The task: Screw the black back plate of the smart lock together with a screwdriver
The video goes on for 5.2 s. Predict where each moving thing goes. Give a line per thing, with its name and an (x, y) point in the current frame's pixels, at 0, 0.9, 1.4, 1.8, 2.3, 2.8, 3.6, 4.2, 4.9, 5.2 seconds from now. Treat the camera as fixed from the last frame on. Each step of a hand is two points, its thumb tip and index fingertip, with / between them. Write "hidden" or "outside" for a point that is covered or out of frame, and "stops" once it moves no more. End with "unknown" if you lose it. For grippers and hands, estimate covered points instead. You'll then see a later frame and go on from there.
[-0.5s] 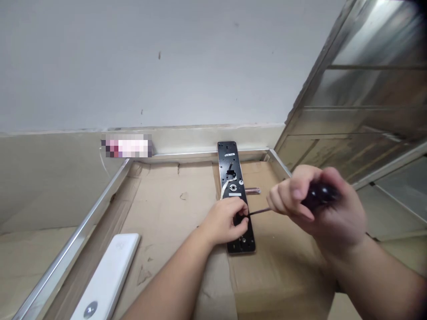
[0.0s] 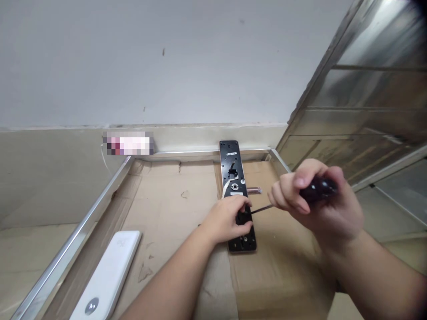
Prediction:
screwdriver with dark red handle: (302, 196) (307, 191) (296, 198) (299, 195) (292, 198) (297, 198) (305, 200) (324, 184) (324, 180) (320, 175)
small black screw: hidden hidden hidden hidden hidden hidden hidden hidden (248, 212) (206, 181)
left hand: (250, 225)/(251, 211) (250, 221)/(253, 212) (250, 224)/(248, 221) (245, 244)/(243, 241) (249, 242)/(242, 242) (250, 242)/(241, 242) (250, 241)/(241, 242) (254, 249)/(248, 236) (246, 214)/(248, 217) (207, 183)/(209, 181)
right hand: (347, 168)/(311, 194) (360, 154)/(322, 185) (355, 179)/(302, 195) (371, 188)/(312, 189) (349, 188)/(297, 188) (362, 188)/(313, 186) (399, 178)/(316, 197) outside/(357, 167) (421, 136)/(356, 163) (418, 127)/(349, 158)

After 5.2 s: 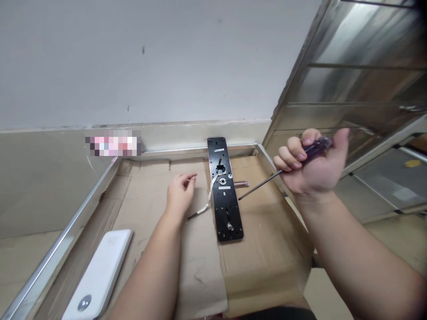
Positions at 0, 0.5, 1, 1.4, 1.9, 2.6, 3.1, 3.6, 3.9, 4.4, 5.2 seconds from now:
screwdriver with dark red handle: (291, 165) (280, 168) (274, 168) (268, 165) (257, 168) (258, 120) (234, 119) (235, 118) (234, 119) (230, 116) (224, 116)
black lock back plate: (224, 188) (226, 188) (229, 194) (235, 208) (239, 219) stops
smart lock body with white cable: (224, 190) (224, 190) (228, 196) (235, 210) (239, 221) stops
small black screw: (195, 177) (184, 183) stops
left hand: (196, 179)/(198, 177) (210, 181)/(205, 172) (226, 194)/(216, 179) (235, 213)/(224, 186) (238, 218)/(231, 189) (232, 194)/(227, 185) stops
right hand: (361, 120)/(313, 148) (330, 127)/(293, 147) (290, 140)/(283, 148) (271, 147)/(272, 152) (257, 151)/(258, 155) (302, 68)/(276, 88) (250, 74)/(244, 92) (255, 72)/(247, 91) (251, 73)/(244, 91) (242, 67)/(237, 90) (232, 64)/(229, 82)

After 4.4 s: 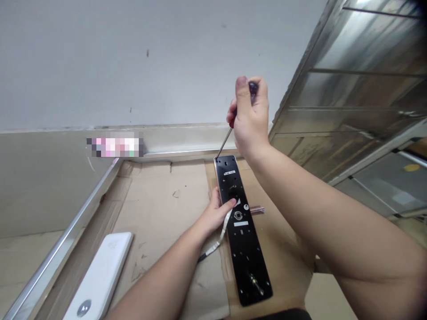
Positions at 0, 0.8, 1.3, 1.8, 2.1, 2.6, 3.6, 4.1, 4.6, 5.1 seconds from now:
screwdriver with dark red handle: (234, 121) (231, 121) (230, 118) (228, 117) (224, 115) (224, 115) (224, 117) (226, 116) (225, 117) (224, 121)
right hand: (248, 74)/(241, 96) (238, 71)/(234, 87) (245, 52)/(227, 88) (244, 50)/(234, 84) (237, 46)/(223, 85) (246, 47)/(228, 85) (249, 42)/(224, 87) (253, 44)/(219, 75) (252, 47)/(227, 78) (251, 44)/(228, 85)

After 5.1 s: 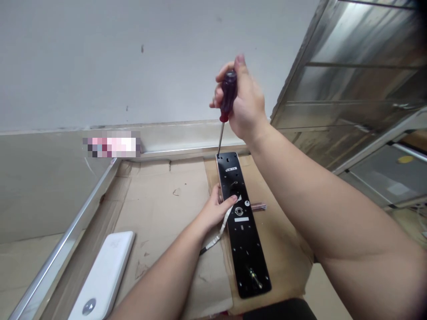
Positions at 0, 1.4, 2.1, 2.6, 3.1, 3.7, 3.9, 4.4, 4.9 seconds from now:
screwdriver with dark red handle: (224, 113) (257, 142) (276, 152) (268, 179) (262, 180) (266, 187) stops
black lock back plate: (242, 220) (241, 219) (241, 219) (241, 219) (241, 219) (240, 220) (240, 219) (234, 205) (231, 199)
smart lock body with white cable: (242, 221) (241, 221) (241, 221) (241, 221) (241, 221) (241, 221) (241, 221) (235, 206) (233, 200)
small black screw: (218, 155) (216, 177) (207, 180) (186, 184) stops
left hand: (238, 196)/(230, 184) (219, 184)/(217, 177) (206, 180)/(203, 182) (185, 187)/(183, 185) (186, 189)/(186, 182) (230, 211)/(232, 200) (235, 210)/(235, 201) (226, 196)/(222, 183) (228, 197)/(216, 174)
right hand: (249, 35)/(226, 79) (301, 88)/(280, 118) (303, 122)/(296, 132) (251, 155)/(257, 148) (242, 173)/(239, 161) (240, 166)/(242, 169) (239, 166)/(239, 172) (233, 166)/(234, 160) (229, 178)/(225, 168)

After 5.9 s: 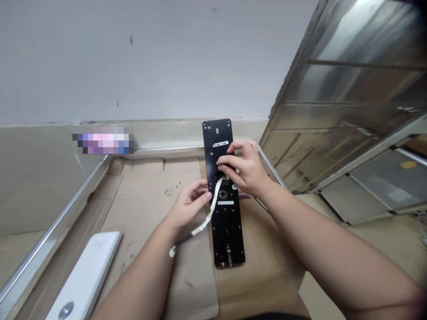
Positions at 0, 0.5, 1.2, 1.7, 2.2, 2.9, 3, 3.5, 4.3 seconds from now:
black lock back plate: (224, 194) (211, 196) (174, 188) (173, 208) (178, 205) (179, 205) (179, 205) (181, 206) (174, 208)
left hand: (213, 194)/(215, 186) (202, 189)/(202, 179) (168, 181)/(169, 171) (171, 195)/(172, 186) (177, 198)/(172, 192) (178, 195)/(168, 188) (179, 194)/(169, 187) (191, 187)/(172, 181) (182, 183)/(172, 169)
right hand: (222, 166)/(219, 163) (228, 172)/(223, 168) (235, 152)/(236, 159) (238, 149)/(239, 156) (236, 150)/(237, 158) (235, 151)/(236, 159) stops

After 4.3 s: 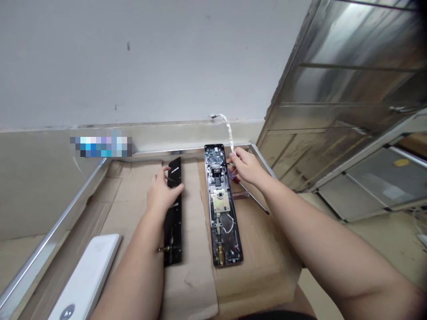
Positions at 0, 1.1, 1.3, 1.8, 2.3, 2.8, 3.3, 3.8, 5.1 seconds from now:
left hand: (181, 185)/(171, 171) (176, 184)/(177, 185) (177, 187)/(177, 187) (176, 181)/(177, 180) (175, 179)/(176, 178) (176, 181)/(176, 179) (177, 182)/(176, 181) (177, 188)/(176, 187) (214, 205)/(209, 180)
right hand: (231, 154)/(233, 161) (229, 156)/(232, 163) (229, 157)/(232, 163) (230, 156)/(232, 163) (230, 156)/(232, 163) (229, 157)/(233, 164) (230, 157)/(233, 164) (229, 158)/(233, 164) (223, 165)/(222, 164)

